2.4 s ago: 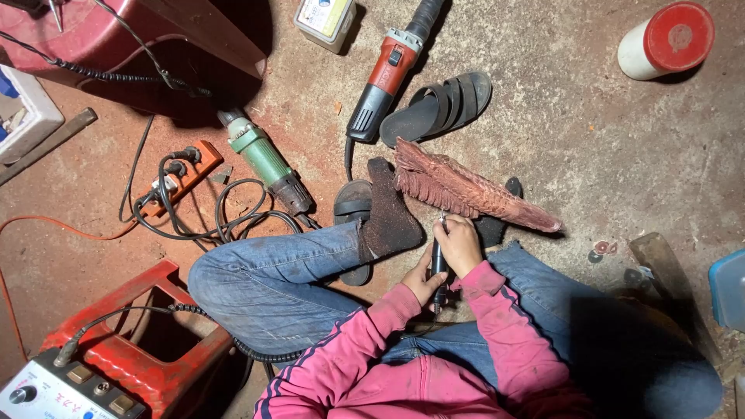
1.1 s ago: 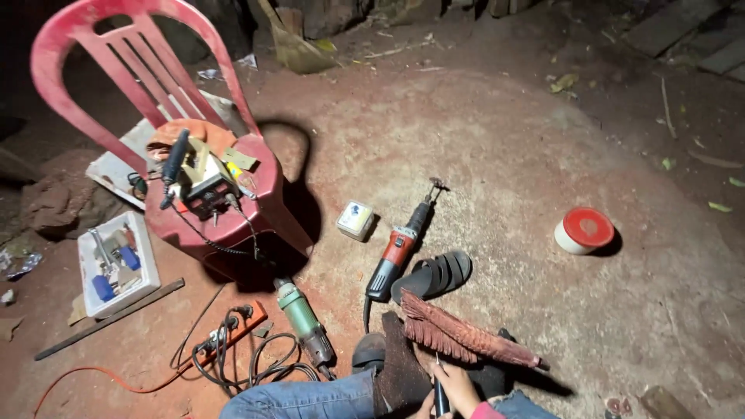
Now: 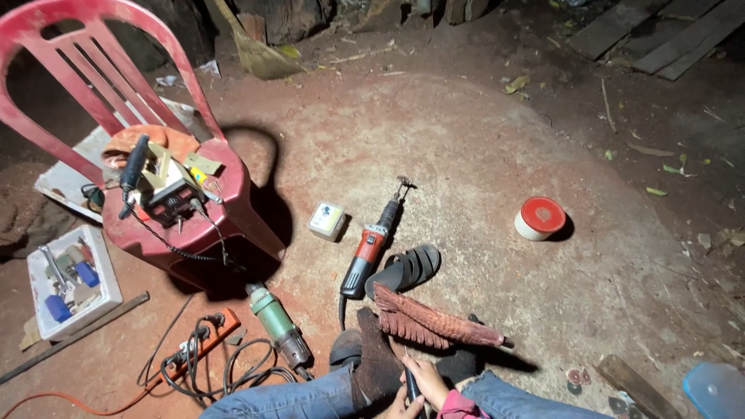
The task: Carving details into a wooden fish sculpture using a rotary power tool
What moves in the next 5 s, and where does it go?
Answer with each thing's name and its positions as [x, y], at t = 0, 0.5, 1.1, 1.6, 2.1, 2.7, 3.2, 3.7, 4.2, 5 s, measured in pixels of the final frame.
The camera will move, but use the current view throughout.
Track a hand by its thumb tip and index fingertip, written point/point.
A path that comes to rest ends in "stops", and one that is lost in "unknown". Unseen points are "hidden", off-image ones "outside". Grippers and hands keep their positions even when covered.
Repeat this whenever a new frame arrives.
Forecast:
black handheld rotary carving tool: [413, 389] [416, 401] [426, 412] [429, 406] [429, 404] [428, 416] [441, 396] [439, 384] [444, 389] [397, 374]
left hand: [424, 397]/[420, 376] [430, 412]/[427, 391] [431, 417]/[418, 399] [437, 413]/[424, 391] [432, 412]/[422, 392] outside/[423, 405] [452, 406]/[443, 390] [451, 394]/[441, 383] [456, 401]/[446, 389] [403, 387]/[397, 374]
right hand: [406, 358]/[402, 379] [410, 371]/[407, 392] [419, 371]/[417, 389] [421, 365]/[422, 383] [420, 362]/[418, 377] [418, 374]/[422, 393] [426, 355]/[425, 371] [423, 351]/[423, 366] [427, 353]/[426, 369] [408, 355]/[398, 359]

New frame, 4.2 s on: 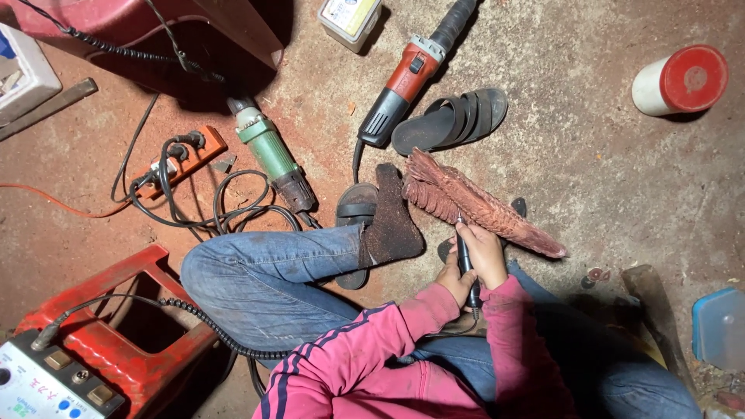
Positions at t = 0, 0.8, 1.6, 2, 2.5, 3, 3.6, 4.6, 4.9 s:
black handheld rotary carving tool: [466, 262] [417, 243] [412, 230] [413, 230] [420, 231] [421, 232] [432, 240] [468, 261] [468, 264]
left hand: [475, 273]/[464, 257] [422, 260]/[416, 242] [412, 246]/[422, 220] [409, 247]/[419, 220] [417, 246]/[423, 218] [418, 248]/[425, 220] [441, 259]/[437, 222] [483, 278]/[459, 243] [485, 281]/[460, 247]
right hand: [457, 226]/[451, 241] [434, 226]/[420, 226] [431, 220]/[425, 215] [431, 217]/[425, 214] [435, 211]/[430, 213] [437, 215]/[434, 214] [438, 216]/[431, 222] [460, 226]/[455, 241] [458, 227]/[459, 245]

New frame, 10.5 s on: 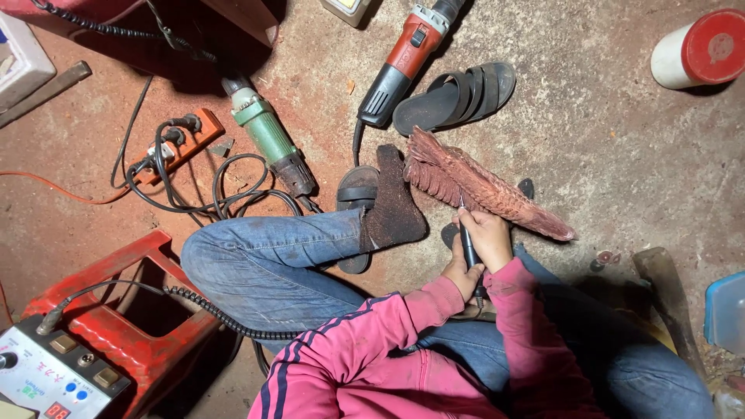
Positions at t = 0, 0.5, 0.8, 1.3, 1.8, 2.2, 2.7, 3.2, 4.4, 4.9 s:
black handheld rotary carving tool: [469, 250] [469, 254] [468, 257] [460, 261] [444, 253] [446, 257] [454, 251] [456, 244] [454, 250] [452, 252]
left hand: [488, 266]/[463, 231] [485, 275]/[460, 240] [482, 275]/[458, 241] [473, 276]/[450, 242] [451, 266]/[444, 248] [453, 268]/[446, 254] [466, 257]/[458, 254] [467, 249]/[460, 249] [464, 259]/[458, 256] [464, 261]/[460, 260]
right hand: [457, 212]/[459, 232] [458, 216]/[461, 236] [456, 219]/[460, 238] [449, 223]/[453, 238] [445, 222]/[450, 230] [444, 223]/[450, 235] [451, 212]/[444, 225] [457, 206]/[446, 219] [453, 216]/[447, 223] [453, 217]/[448, 229]

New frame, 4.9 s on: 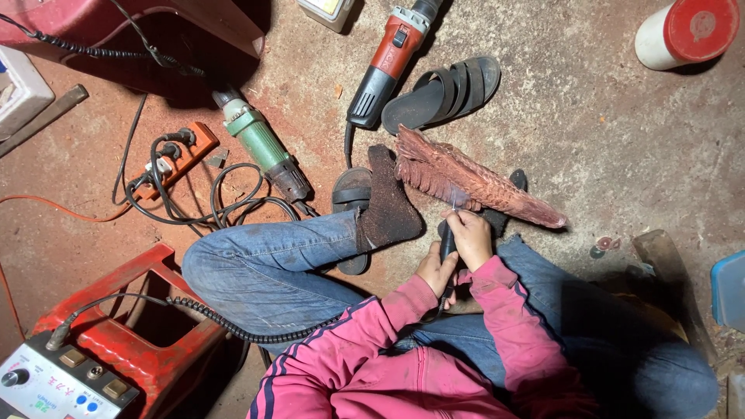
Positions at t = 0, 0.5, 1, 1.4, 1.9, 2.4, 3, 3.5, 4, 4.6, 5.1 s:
black handheld rotary carving tool: [447, 248] [440, 247] [438, 248] [438, 247] [437, 249] [471, 252] [474, 247] [474, 249] [474, 253] stops
left hand: [457, 257]/[455, 256] [441, 258]/[441, 257] [442, 262]/[439, 258] [445, 260]/[439, 252] [442, 261]/[439, 256] [482, 262]/[477, 262] [480, 257]/[475, 258] [482, 259]/[476, 261] [482, 263]/[479, 265] stops
right hand: [447, 213]/[442, 226] [445, 218]/[446, 229] [443, 219]/[444, 228] [446, 218]/[446, 229] [444, 222]/[445, 231] [466, 208]/[460, 224] [469, 203]/[459, 220] [468, 206]/[460, 221] [468, 210]/[457, 218] [469, 213]/[458, 215] [471, 217]/[460, 217]

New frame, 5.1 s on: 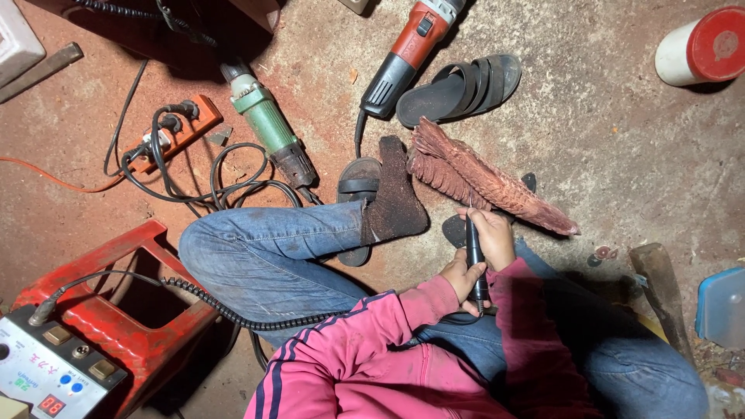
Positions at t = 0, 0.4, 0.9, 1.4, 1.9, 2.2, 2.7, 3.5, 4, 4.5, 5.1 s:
black handheld rotary carving tool: [475, 253] [473, 255] [473, 257] [460, 261] [456, 253] [454, 254] [453, 253] [451, 251] [449, 250] [449, 250] [477, 248]
left hand: [481, 262]/[477, 264] [480, 264]/[476, 265] [479, 267]/[476, 268] [477, 273]/[465, 269] [463, 268]/[455, 254] [462, 268]/[454, 253] [460, 268]/[452, 253] [455, 265]/[448, 249] [453, 264]/[446, 250] [454, 264]/[446, 251] [488, 258]/[476, 246]
right hand: [473, 212]/[461, 211] [471, 214]/[458, 214] [470, 218]/[458, 218] [458, 224]/[446, 228] [458, 221]/[461, 236] [458, 221]/[460, 234] [456, 222]/[458, 235] [457, 222]/[458, 234] [455, 222]/[456, 233] [453, 220]/[454, 230] [477, 209]/[468, 221]

